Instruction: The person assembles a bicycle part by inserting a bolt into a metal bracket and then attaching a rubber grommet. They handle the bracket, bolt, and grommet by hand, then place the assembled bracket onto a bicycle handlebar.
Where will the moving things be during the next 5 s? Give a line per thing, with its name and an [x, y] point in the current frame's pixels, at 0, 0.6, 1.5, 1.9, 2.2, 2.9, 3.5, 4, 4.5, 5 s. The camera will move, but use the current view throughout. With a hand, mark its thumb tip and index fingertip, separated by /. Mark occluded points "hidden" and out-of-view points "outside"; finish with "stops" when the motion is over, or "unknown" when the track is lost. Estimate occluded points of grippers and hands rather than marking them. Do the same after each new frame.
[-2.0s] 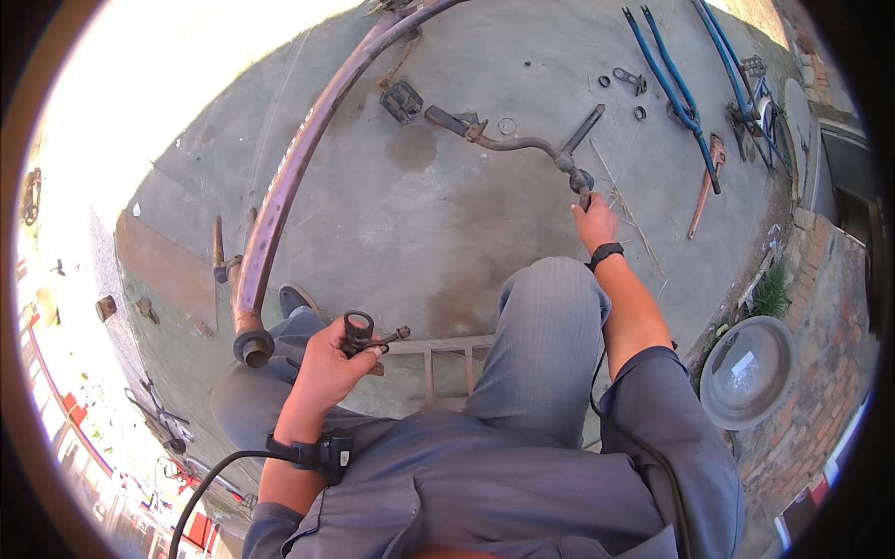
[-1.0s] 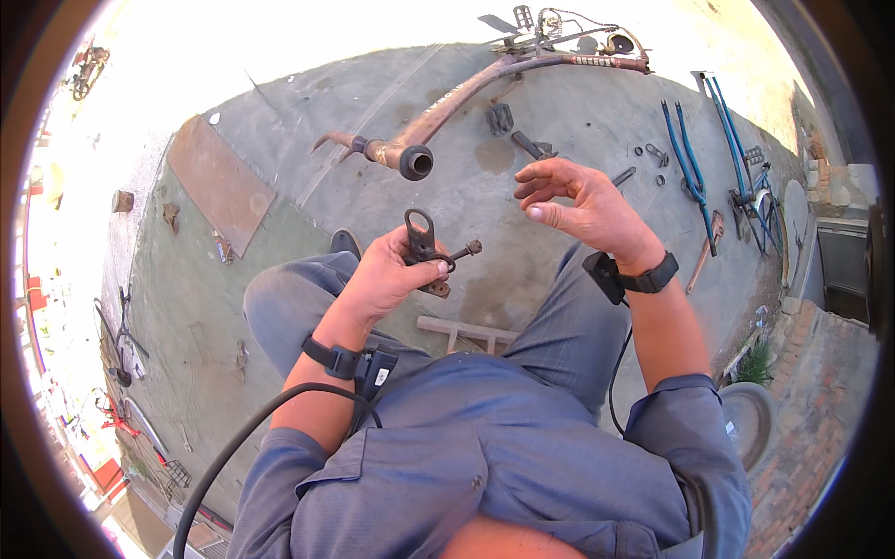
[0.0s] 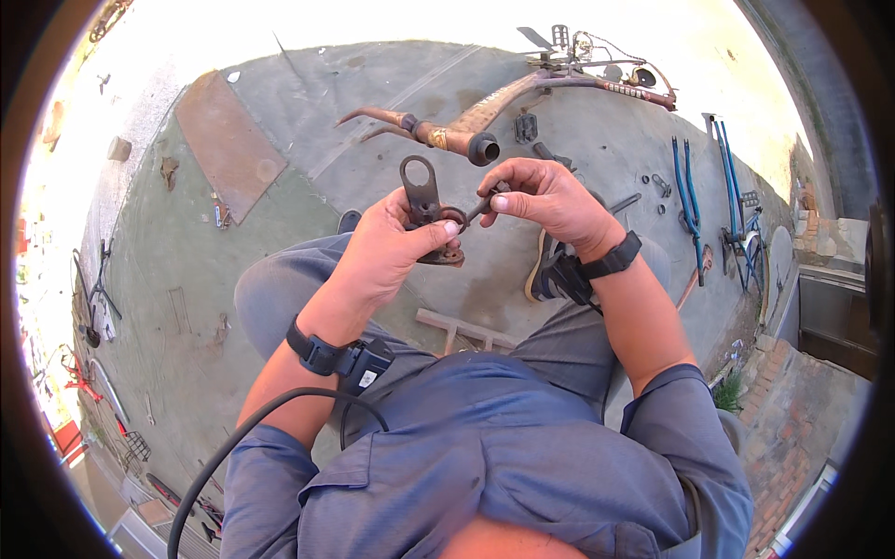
flat black metal bracket with round hole: [424, 203] [439, 178] [444, 185] [439, 175] [452, 178] [492, 210] [489, 186] [475, 178] [463, 177] [462, 176]
long rusty bolt with nut: [482, 207] [508, 184] [531, 153] [528, 186] [520, 191] [535, 178] hidden hidden hidden hidden
thin dark washer ring: [452, 219] [467, 197] [535, 160] [509, 171] [501, 175] [510, 160] [527, 141] [519, 139] [506, 144] [506, 142]
thick dark ring nut: hidden hidden hidden hidden hidden hidden [445, 208] [422, 197] [409, 196] [406, 197]
left hand: [454, 222]/[447, 206] [463, 197]/[462, 183] [449, 195]/[462, 189] [448, 182]/[459, 174] [461, 190]/[473, 171] [478, 226]/[493, 203] [468, 205]/[469, 198] [450, 192]/[441, 186] [441, 195]/[426, 183] [442, 197]/[424, 184]
right hand: [498, 200]/[484, 192] [491, 190]/[482, 185] [534, 159]/[526, 148] [509, 193]/[505, 176] [502, 199]/[498, 184] [510, 177]/[508, 170] [524, 149]/[520, 147] [517, 149]/[515, 145] [503, 157]/[502, 150] [505, 150]/[501, 145]

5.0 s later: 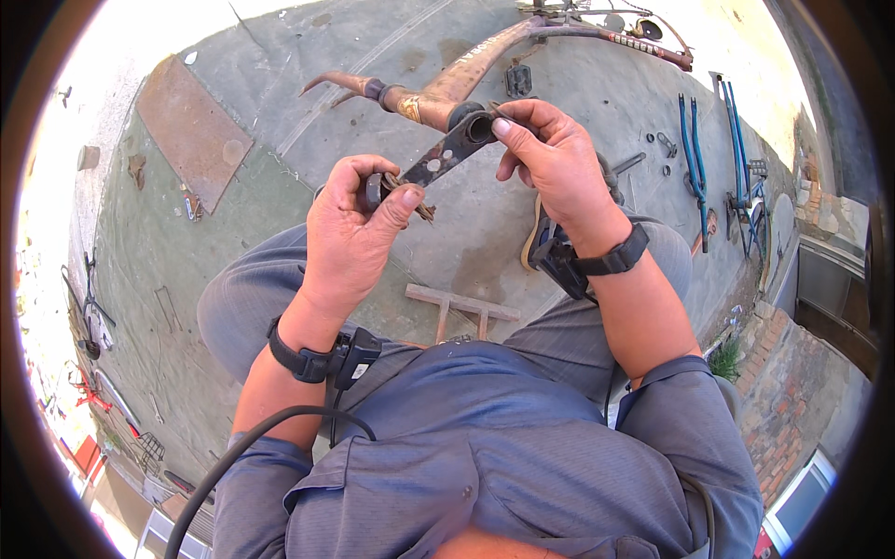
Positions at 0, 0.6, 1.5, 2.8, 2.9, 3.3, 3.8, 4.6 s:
flat black metal bracket with round hole: [442, 158] [441, 160] [443, 160] [445, 162] [444, 161] [441, 160] [441, 158] [393, 142]
thick dark ring nut: [372, 191] [376, 196] [377, 204] [386, 209] [387, 210] [383, 206] [387, 197] hidden
left hand: [417, 189]/[394, 170] [428, 195]/[401, 171] [422, 203]/[408, 181] [426, 203]/[408, 187] [429, 204]/[410, 189] [417, 199]/[403, 184] [416, 185]/[405, 172] [375, 171]/[377, 166]

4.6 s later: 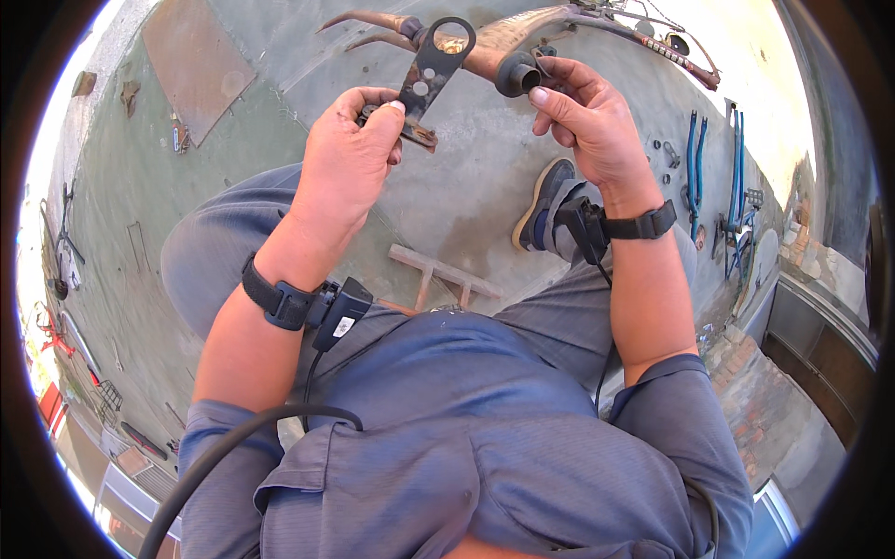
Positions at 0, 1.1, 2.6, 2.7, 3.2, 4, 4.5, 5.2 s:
flat black metal bracket with round hole: [427, 80] [485, 98] [494, 103] [494, 102] [489, 103] [484, 114] [477, 109] [462, 103]
long rusty bolt with nut: hidden [568, 124] [558, 109] [558, 108] hidden hidden hidden hidden
left hand: [401, 105]/[402, 102] [460, 113]/[448, 106] [479, 127]/[460, 127] [480, 128]/[459, 127] [484, 130]/[458, 130] [494, 159]/[479, 153] [472, 149]/[456, 152] [445, 133]/[434, 138]
right hand: [537, 94]/[532, 70] [548, 83]/[534, 66] [543, 66]/[531, 65] [541, 66]/[530, 66] [537, 66]/[527, 66] [534, 65]/[524, 66] [533, 69]/[522, 69] [524, 74]/[512, 72]

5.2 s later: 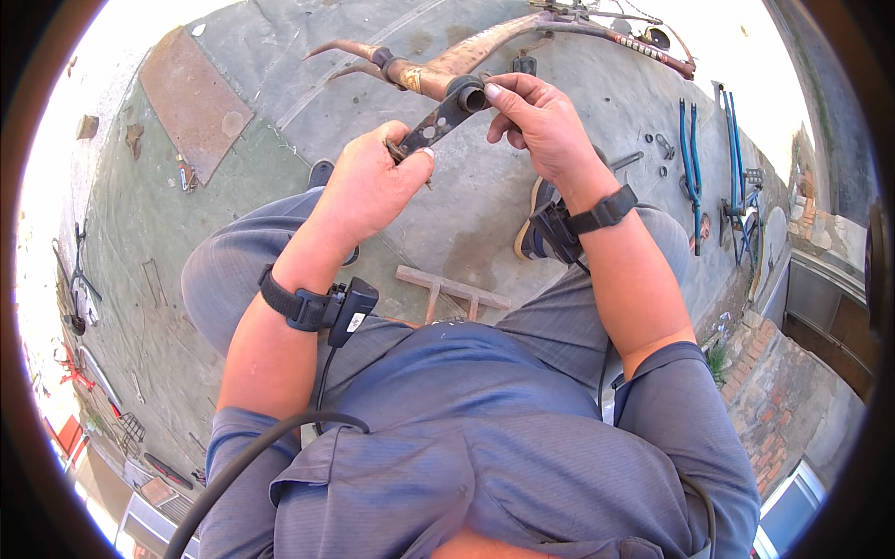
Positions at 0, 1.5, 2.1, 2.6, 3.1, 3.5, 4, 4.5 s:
left hand: [425, 154]/[417, 160] [453, 182]/[438, 180] [441, 161]/[429, 174] [439, 162]/[431, 172] [439, 160]/[427, 176] [436, 164]/[429, 172] stops
right hand: [492, 89]/[482, 88] [491, 90]/[481, 90] [491, 88]/[482, 92] [519, 91]/[503, 82] [512, 106]/[504, 92] [514, 104]/[506, 92] [519, 105]/[505, 94] [522, 105]/[519, 92]

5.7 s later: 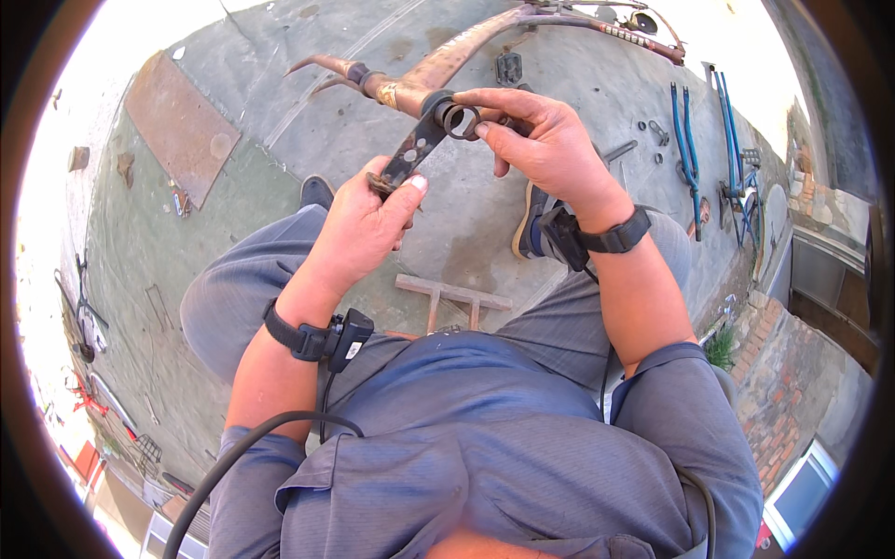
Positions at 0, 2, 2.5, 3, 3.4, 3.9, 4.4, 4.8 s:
long rusty bolt with nut: [515, 127] [491, 123] [491, 123] [489, 123] [493, 127] stops
right hand: [484, 132]/[459, 102] [445, 142]/[453, 100] [448, 144]/[452, 102] stops

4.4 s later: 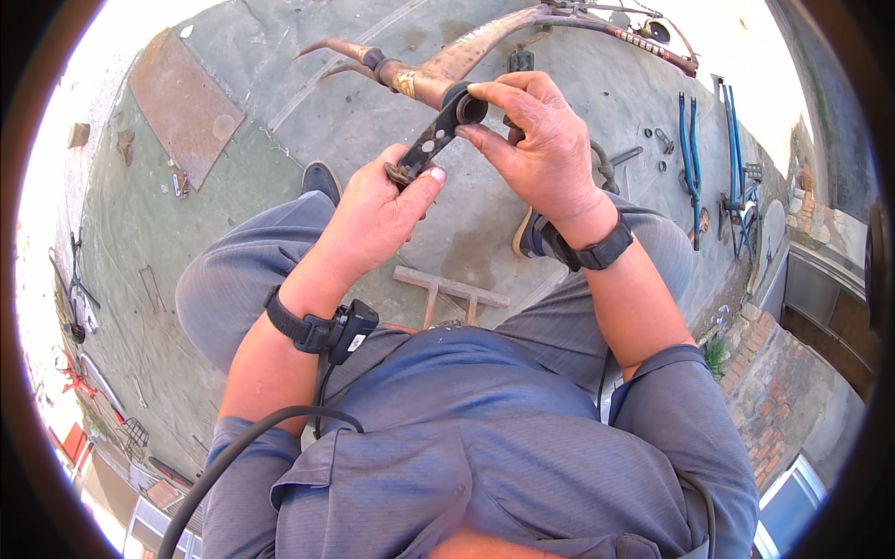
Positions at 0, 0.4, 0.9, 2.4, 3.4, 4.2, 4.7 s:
long rusty bolt with nut: [513, 127] [514, 128] hidden [508, 138] [448, 207] [393, 187] [345, 170]
right hand: [471, 135]/[478, 97] [471, 135]/[474, 93] [476, 132]/[473, 94] [511, 136]/[494, 112] [448, 221]/[437, 209] [416, 221]/[443, 174] [437, 214]/[450, 179]

